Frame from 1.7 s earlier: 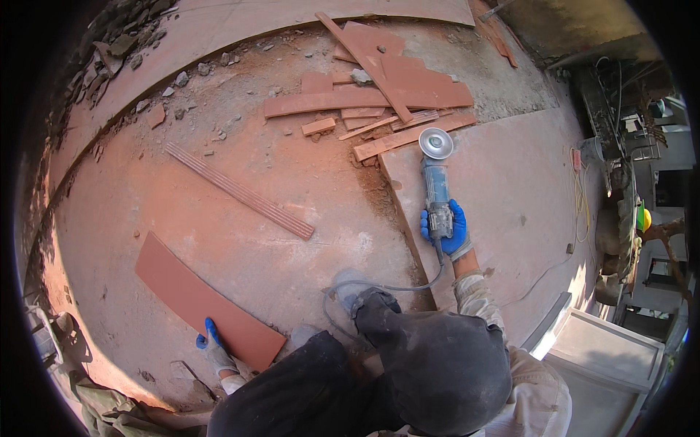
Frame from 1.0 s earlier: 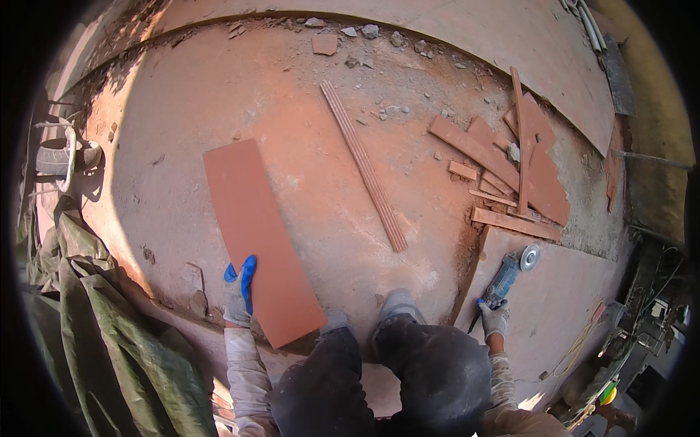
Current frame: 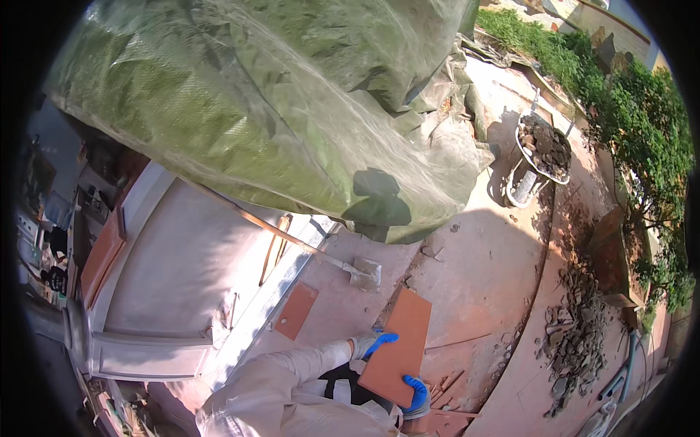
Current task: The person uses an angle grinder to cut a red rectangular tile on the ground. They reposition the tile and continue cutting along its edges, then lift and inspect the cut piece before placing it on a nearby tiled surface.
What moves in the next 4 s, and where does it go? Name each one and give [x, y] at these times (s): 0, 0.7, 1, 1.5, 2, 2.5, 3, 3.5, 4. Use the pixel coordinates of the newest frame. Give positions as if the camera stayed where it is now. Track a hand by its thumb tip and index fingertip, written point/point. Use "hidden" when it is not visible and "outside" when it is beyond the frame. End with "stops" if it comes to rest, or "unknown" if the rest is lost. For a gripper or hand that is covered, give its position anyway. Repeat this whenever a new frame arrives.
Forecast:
red rectangular tile: [398, 345] [236, 310] [275, 195] [356, 111] [301, 103] [311, 76] [306, 47] [306, 39] [276, 27]
left hand: [398, 336]/[401, 340] [252, 330]/[266, 324] [249, 315]/[244, 311] [249, 260]/[250, 255] [208, 150]/[198, 145] [209, 143]/[182, 138] [204, 152]/[178, 147] stops
right hand: [405, 377]/[402, 365] [301, 347]/[296, 327] [335, 238]/[332, 218] [413, 153]/[415, 143] [353, 145]/[355, 129] [353, 111]/[357, 101] [325, 65]/[325, 64] [321, 51]/[322, 50] [292, 57]/[288, 60]

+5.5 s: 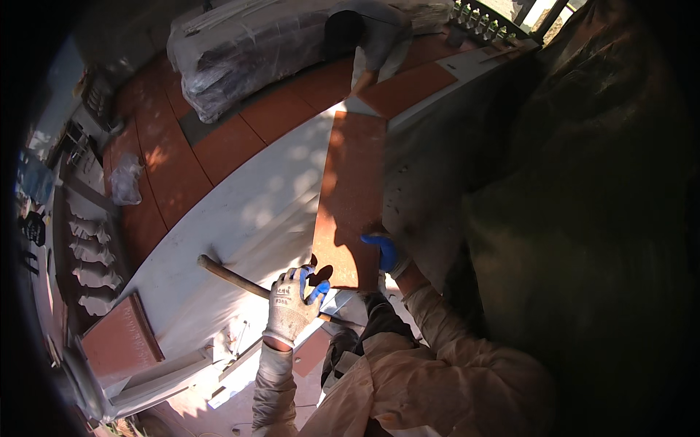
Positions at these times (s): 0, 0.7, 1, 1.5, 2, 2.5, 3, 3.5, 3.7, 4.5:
dusty red rectangular tile: [351, 201] [383, 292] [384, 338] [385, 415] outside outside outside [433, 397] [440, 387] [436, 373]
left hand: [326, 286]/[311, 270] [458, 354]/[459, 325] [440, 416]/[445, 397] outside outside outside outside [427, 399]/[425, 391] [435, 389]/[433, 382] [424, 373]/[424, 369]
right hand: [363, 238]/[354, 232] [423, 318]/[415, 314] [421, 370]/[416, 362] outside/[388, 427] outside outside outside outside outside/[351, 436] [414, 391]/[418, 399]

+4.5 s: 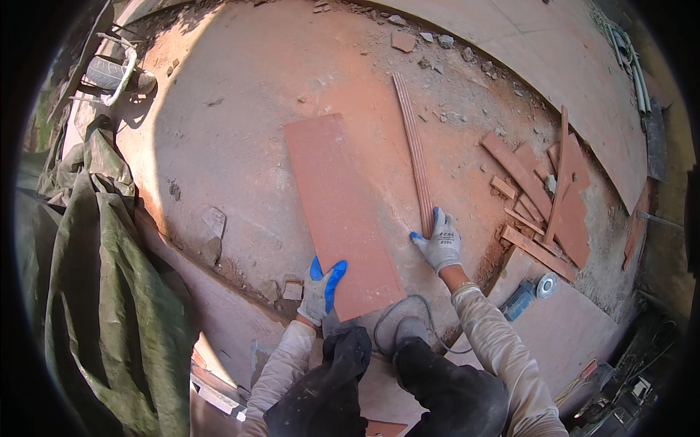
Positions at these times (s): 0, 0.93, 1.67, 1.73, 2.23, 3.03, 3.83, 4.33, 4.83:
blue angle grinder: [522, 299] [522, 299] [522, 299] [522, 299] [520, 297] [394, 283] [342, 268] [355, 267] [363, 262]
dusty red rectangular tile: [341, 213] [362, 187] [358, 152] [360, 153] [368, 160] stops
long ribbed red tile strip: [416, 153] [522, 154] [520, 163] stops
left hand: [343, 265]/[337, 252] [370, 227]/[359, 230] [352, 182]/[335, 191] [353, 184]/[340, 195] [368, 210]/[351, 198] [400, 286]/[408, 258] [326, 265]/[361, 242] [364, 272]/[374, 244] [373, 262]/[389, 244]
right hand: [417, 234]/[440, 210] [502, 199]/[511, 196] [508, 315]/[532, 317] [505, 314]/[526, 315] [494, 302]/[513, 301] [400, 337]/[418, 273] [364, 335]/[354, 311] [375, 325]/[374, 304] [396, 319]/[384, 304]

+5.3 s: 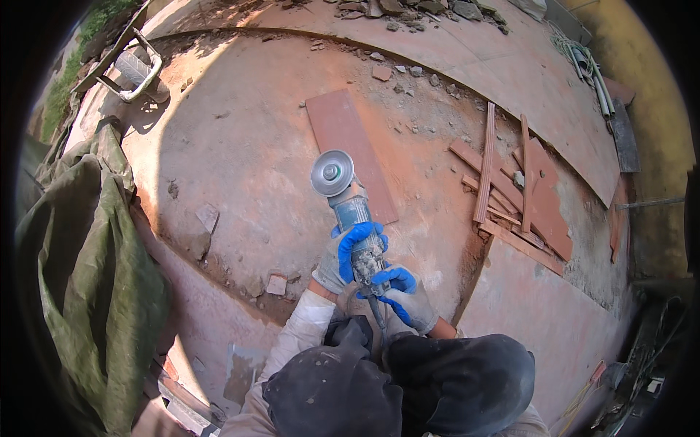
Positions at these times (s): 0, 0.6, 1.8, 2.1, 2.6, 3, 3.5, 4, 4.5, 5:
blue angle grinder: [352, 214] [374, 227] [384, 240] [390, 245] [392, 254] stops
left hand: [361, 229]/[373, 225] [393, 255]/[384, 234] [393, 261]/[385, 249] [400, 267]/[393, 258] [406, 277]/[390, 261] [405, 276]/[391, 260] [402, 279]/[391, 263] [401, 281]/[389, 263] [398, 279]/[386, 265] [399, 283]/[382, 260]
right hand: [382, 297]/[373, 280] [379, 279]/[403, 237] [386, 287]/[398, 270] [393, 293]/[402, 274] [395, 301]/[401, 284] [393, 304]/[399, 294] [391, 299]/[401, 283] stops

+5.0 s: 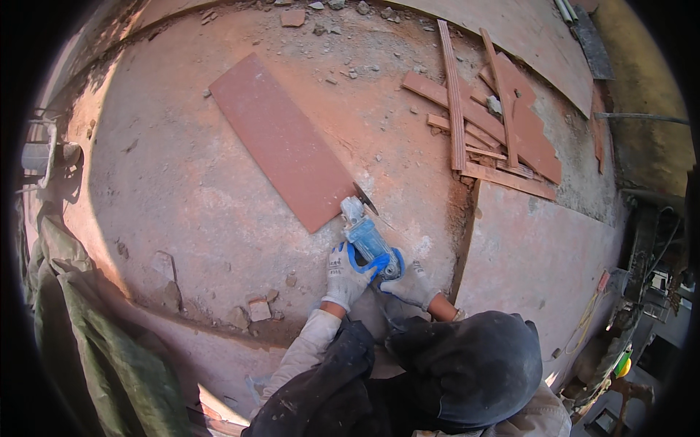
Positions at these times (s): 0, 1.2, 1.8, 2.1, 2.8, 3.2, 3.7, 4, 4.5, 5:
blue angle grinder: [364, 235] [367, 230] [367, 229] [366, 227] [362, 224] [361, 222] [360, 220] [359, 219] [356, 217] [353, 216]
left hand: [385, 262]/[358, 239] [363, 256]/[343, 230] [363, 253]/[343, 227] [362, 252]/[343, 225] [360, 250]/[340, 223] stops
right hand: [382, 284]/[384, 256] [378, 280]/[384, 251] [380, 278]/[385, 249] [380, 277]/[384, 248] [377, 272]/[382, 243] [376, 273]/[382, 240] [373, 270]/[378, 240] [373, 268]/[379, 238] [370, 266]/[375, 236] [369, 263]/[374, 235]

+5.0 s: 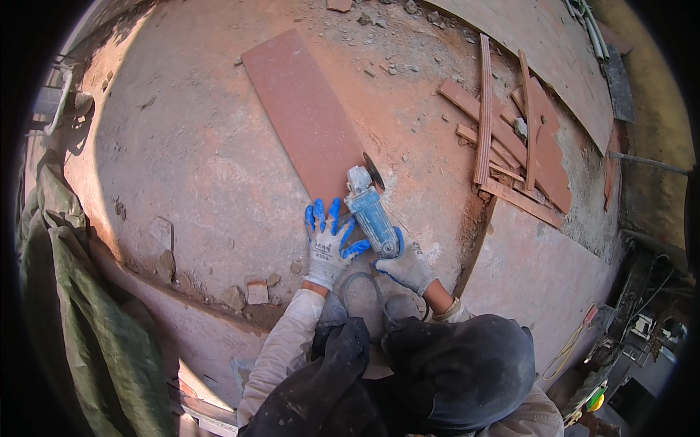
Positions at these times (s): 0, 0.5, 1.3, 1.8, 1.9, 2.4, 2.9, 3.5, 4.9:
blue angle grinder: [369, 211] [369, 210] [370, 207] [371, 206] [371, 205] [369, 202] [368, 198] [365, 193] [359, 183]
left hand: [366, 243]/[351, 218] [358, 229]/[333, 179] [356, 227]/[340, 180] [357, 225]/[340, 181] unknown
right hand: [377, 261]/[385, 234] [377, 262]/[385, 234] [378, 259]/[386, 234] [377, 257]/[386, 234] [377, 258]/[385, 235] [376, 255]/[383, 230] [375, 252]/[384, 227] [372, 245]/[381, 216] [366, 235]/[376, 208]

